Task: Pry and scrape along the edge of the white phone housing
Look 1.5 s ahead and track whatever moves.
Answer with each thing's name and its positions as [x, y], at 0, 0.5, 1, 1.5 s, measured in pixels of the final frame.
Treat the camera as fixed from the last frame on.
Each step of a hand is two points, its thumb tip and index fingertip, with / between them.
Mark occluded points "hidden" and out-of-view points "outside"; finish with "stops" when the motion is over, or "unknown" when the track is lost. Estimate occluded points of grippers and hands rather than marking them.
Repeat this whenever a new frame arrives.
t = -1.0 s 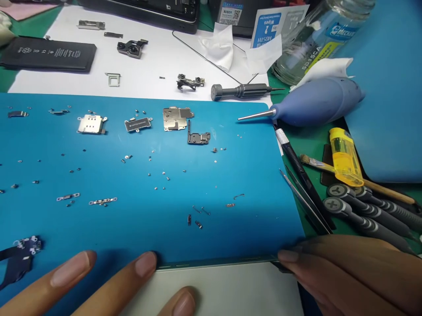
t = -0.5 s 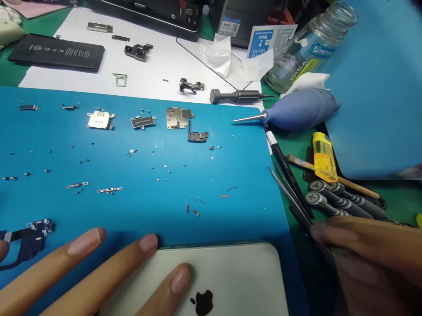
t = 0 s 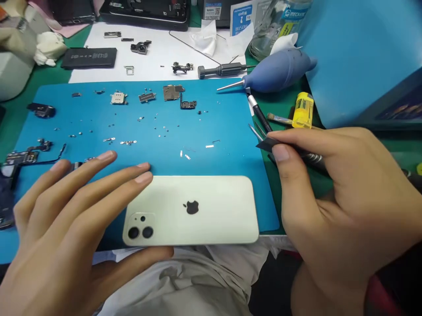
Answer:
small dark razor blade: [268, 145] [256, 149] [247, 151] [246, 149]
left hand: [159, 235]/[147, 176] [168, 236]/[162, 182] [168, 237]/[147, 176] [160, 236]/[136, 175]
right hand: [286, 146]/[269, 136] [266, 154]/[256, 146] [252, 155]/[250, 145] [248, 155]/[246, 141]

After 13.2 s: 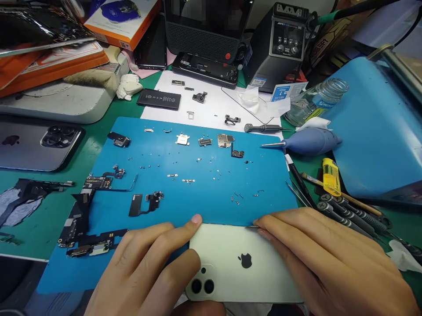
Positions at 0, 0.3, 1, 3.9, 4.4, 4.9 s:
small dark razor blade: [253, 226] [251, 227] [246, 227] [243, 226] [243, 224] [243, 222]
right hand: [279, 231]/[257, 228] [280, 246]/[253, 229] [277, 237]/[256, 231] [268, 235]/[253, 233] unknown

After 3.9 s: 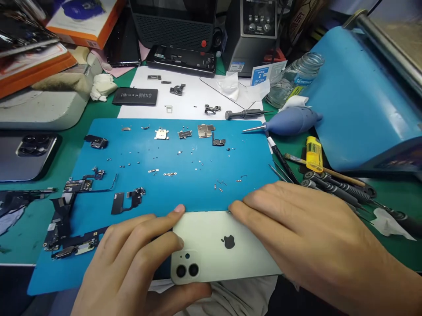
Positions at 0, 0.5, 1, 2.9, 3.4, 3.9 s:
white iPhone back housing: [227, 246] [226, 242] [224, 240] [234, 252] [254, 283] [243, 266]
small dark razor blade: [229, 211] [228, 209] [226, 208] [314, 186] [310, 186] [306, 186]
left hand: [191, 265]/[177, 237] [196, 273]/[178, 241] [196, 268]/[177, 239] [163, 252]/[161, 286] [141, 274]/outside [146, 314]/outside

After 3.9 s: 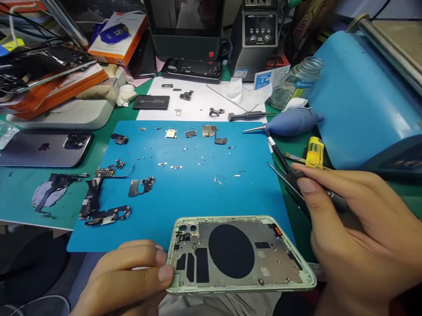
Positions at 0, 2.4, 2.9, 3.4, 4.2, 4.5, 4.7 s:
white iPhone back housing: [239, 254] [227, 250] [226, 249] [224, 260] [236, 256] [255, 261] [229, 234]
small dark razor blade: [294, 179] hidden hidden [280, 178] [286, 181] stops
left hand: [153, 280]/[152, 303] [197, 281]/[170, 257] [203, 280]/[171, 248] [207, 300]/[166, 259] [211, 299]/[203, 224] [201, 235]/[211, 235] [196, 208]/[205, 216]

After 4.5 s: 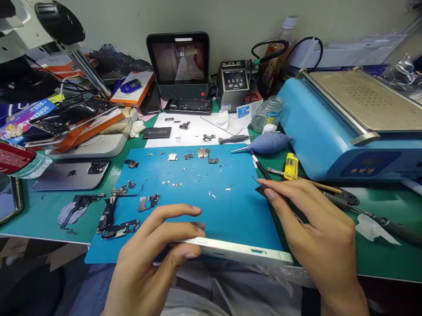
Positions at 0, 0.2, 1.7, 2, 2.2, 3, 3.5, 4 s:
white iPhone back housing: [234, 251] [215, 233] [212, 232] [209, 230] [209, 231] [209, 234] [200, 229] [199, 227]
small dark razor blade: [262, 190] [261, 190] [224, 209] stops
left hand: [194, 234]/[202, 234] [190, 213]/[198, 220] [199, 244]/[190, 223] [199, 244]/[192, 220] unknown
right hand: [268, 191]/[259, 183] [268, 191]/[259, 183] [233, 207]/[224, 208] unknown

